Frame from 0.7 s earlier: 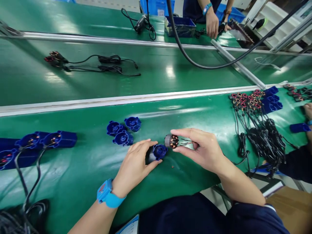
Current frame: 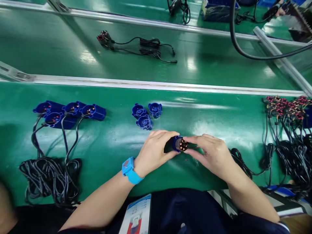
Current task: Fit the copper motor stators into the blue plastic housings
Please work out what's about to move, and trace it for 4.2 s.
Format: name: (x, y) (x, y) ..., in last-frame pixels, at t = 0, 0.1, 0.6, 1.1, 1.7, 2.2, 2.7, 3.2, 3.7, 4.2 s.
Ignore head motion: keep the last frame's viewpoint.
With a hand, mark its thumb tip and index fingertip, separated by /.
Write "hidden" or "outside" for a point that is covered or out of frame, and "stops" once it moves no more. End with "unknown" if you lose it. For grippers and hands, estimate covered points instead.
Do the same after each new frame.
copper stator with black cable: (183, 145) (183, 146) (180, 141) stops
red-wound stator with black cable: (101, 39) (101, 39) (101, 39) (101, 39) (101, 39) (101, 39) (128, 33) (132, 29) (161, 47) (180, 62)
copper stator with black cable: (106, 36) (106, 36) (106, 36) (106, 36) (106, 36) (106, 36) (130, 27) (134, 22) (165, 41) (183, 55)
left hand: (178, 151)/(179, 136) (179, 153)/(180, 138) (180, 151)/(177, 135) (179, 151)/(178, 135) (175, 149)/(179, 135) (175, 144)/(174, 119) (167, 127)/(162, 107) (167, 128)/(164, 111) (164, 123)/(163, 112) (159, 119)/(159, 111)
right hand: (187, 150)/(185, 141) (188, 152)/(186, 142) (190, 151)/(187, 136) (185, 153)/(184, 139) (178, 152)/(178, 140) (185, 79)/(183, 58) (184, 59)/(189, 48) (193, 63)/(195, 60) (214, 89)/(216, 83) (180, 75)/(184, 57)

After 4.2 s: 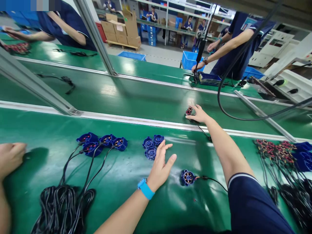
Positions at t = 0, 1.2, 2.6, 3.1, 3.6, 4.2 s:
blue plastic housing: (187, 177) (186, 186) (183, 173) (182, 172) (180, 172) (184, 173)
copper stator with black cable: (188, 177) (186, 186) (182, 173) (182, 172) (180, 172) hidden
red-wound stator with black cable: (188, 112) (171, 140) stops
copper stator with black cable: (190, 109) (171, 132) stops
left hand: (174, 154)/(172, 146) (195, 195)/(192, 186) (186, 176)/(181, 172) (184, 176)/(181, 171) (183, 177)/(181, 167) (185, 176)/(184, 174)
right hand: (187, 118)/(189, 106) (201, 182)/(197, 173) (193, 182)/(185, 173) (191, 181)/(183, 177) (189, 178)/(183, 172) (188, 178)/(183, 171)

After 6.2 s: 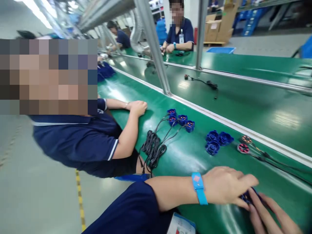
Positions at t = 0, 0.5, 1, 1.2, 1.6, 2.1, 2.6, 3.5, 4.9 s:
blue plastic housing: (248, 196) (250, 204) (260, 198) (262, 199) (259, 195) (259, 195) (261, 196) (261, 196) (250, 186)
copper stator with black cable: (256, 193) (257, 195) (258, 197) (259, 198) (257, 194) (258, 194) (258, 194) (260, 196) (248, 186)
left hand: (257, 210)/(253, 185) (253, 209)/(256, 188) (241, 201)/(251, 192) (239, 199)/(251, 192) (237, 198)/(250, 187) (236, 197)/(249, 187) (241, 199)/(256, 191) (240, 201)/(250, 194) (242, 188)/(241, 182)

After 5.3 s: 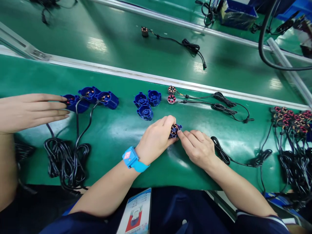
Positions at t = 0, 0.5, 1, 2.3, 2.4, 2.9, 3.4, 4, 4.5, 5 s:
blue plastic housing: (175, 131) (177, 136) (178, 130) (170, 129) (168, 130) (126, 101) (121, 85) stops
copper stator with black cable: (174, 131) hidden hidden (170, 128) (168, 129) (146, 108) (120, 84) stops
copper stator with black cable: (145, 31) (145, 31) (145, 31) (145, 31) (145, 31) (145, 31) (145, 31) (145, 31) (197, 26) (171, 67)
left hand: (173, 136)/(174, 128) (174, 136)/(179, 128) (178, 135)/(183, 129) (171, 136)/(170, 123) (169, 137)/(168, 124) (122, 117)/(131, 108) (108, 155)/(103, 152) (182, 154)/(177, 145) (9, 94)/(22, 101) (188, 171)/(185, 159)
right hand: (184, 139)/(179, 134) (183, 137)/(178, 129) (183, 137)/(180, 131) (182, 144)/(186, 134) (191, 149)/(194, 136) (159, 186)/(151, 157) (167, 147)/(162, 142) (198, 57)/(205, 47) (197, 52)/(200, 55) (169, 85)/(173, 82)

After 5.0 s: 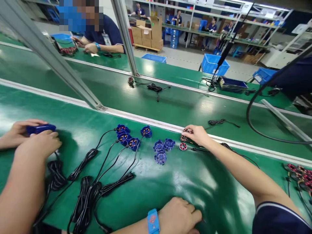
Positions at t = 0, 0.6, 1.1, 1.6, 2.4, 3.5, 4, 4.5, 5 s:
red-wound stator with black cable: (183, 147) (183, 147) (183, 147) (184, 152) (184, 152) (178, 159) (177, 165) (179, 170) (178, 170)
copper stator with black cable: (183, 138) (183, 139) (183, 140) (182, 145) stops
copper stator with black cable: (187, 131) (190, 137) (192, 137) (188, 140) (188, 137) stops
cluster of three empty blue housings: (163, 150) (163, 150) (163, 150) (163, 150) (163, 150) (153, 139) (150, 143) stops
left hand: outside/(196, 220) (188, 138)/(187, 134) (188, 145)/(187, 137) (186, 153)/(185, 140) (180, 163)/(184, 156) (172, 158)/(171, 145) (175, 168)/(182, 157) (178, 175)/(183, 160) (178, 176)/(181, 159)
right hand: (183, 133)/(185, 131) (226, 131)/(221, 126) (234, 162)/(232, 150) (242, 190)/(237, 177) (198, 164)/(198, 161) (203, 170)/(203, 165) (184, 172)/(182, 169) (188, 171)/(186, 170) (188, 169)/(186, 171)

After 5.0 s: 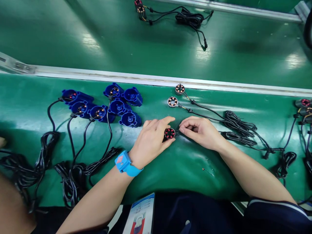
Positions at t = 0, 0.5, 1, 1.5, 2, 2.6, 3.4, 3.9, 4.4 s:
copper stator with black cable: (173, 102) (173, 103) (169, 113) (170, 120) (167, 126) stops
copper stator with black cable: (180, 88) (180, 88) (180, 88) (180, 88) (171, 101) (168, 111) (166, 117) stops
pair of stators with bundled cables: (140, 8) (140, 8) (140, 8) (140, 8) (140, 8) (140, 8) (140, 8) (201, 10) (204, 16)
left hand: (172, 138)/(173, 120) (169, 109)/(174, 101) (168, 116)/(171, 111) (170, 125)/(171, 124) (170, 114)/(171, 107) (167, 114)/(169, 104) (163, 99)/(164, 104) (156, 97)/(152, 89) (159, 99)/(155, 91)
right hand: (182, 130)/(181, 131) (184, 114)/(180, 102) (181, 118)/(180, 116) (182, 116)/(179, 116) (181, 110)/(170, 97) (179, 112)/(176, 112) (204, 77)/(200, 72) (197, 29)/(207, 9) (205, 28)/(208, 19)

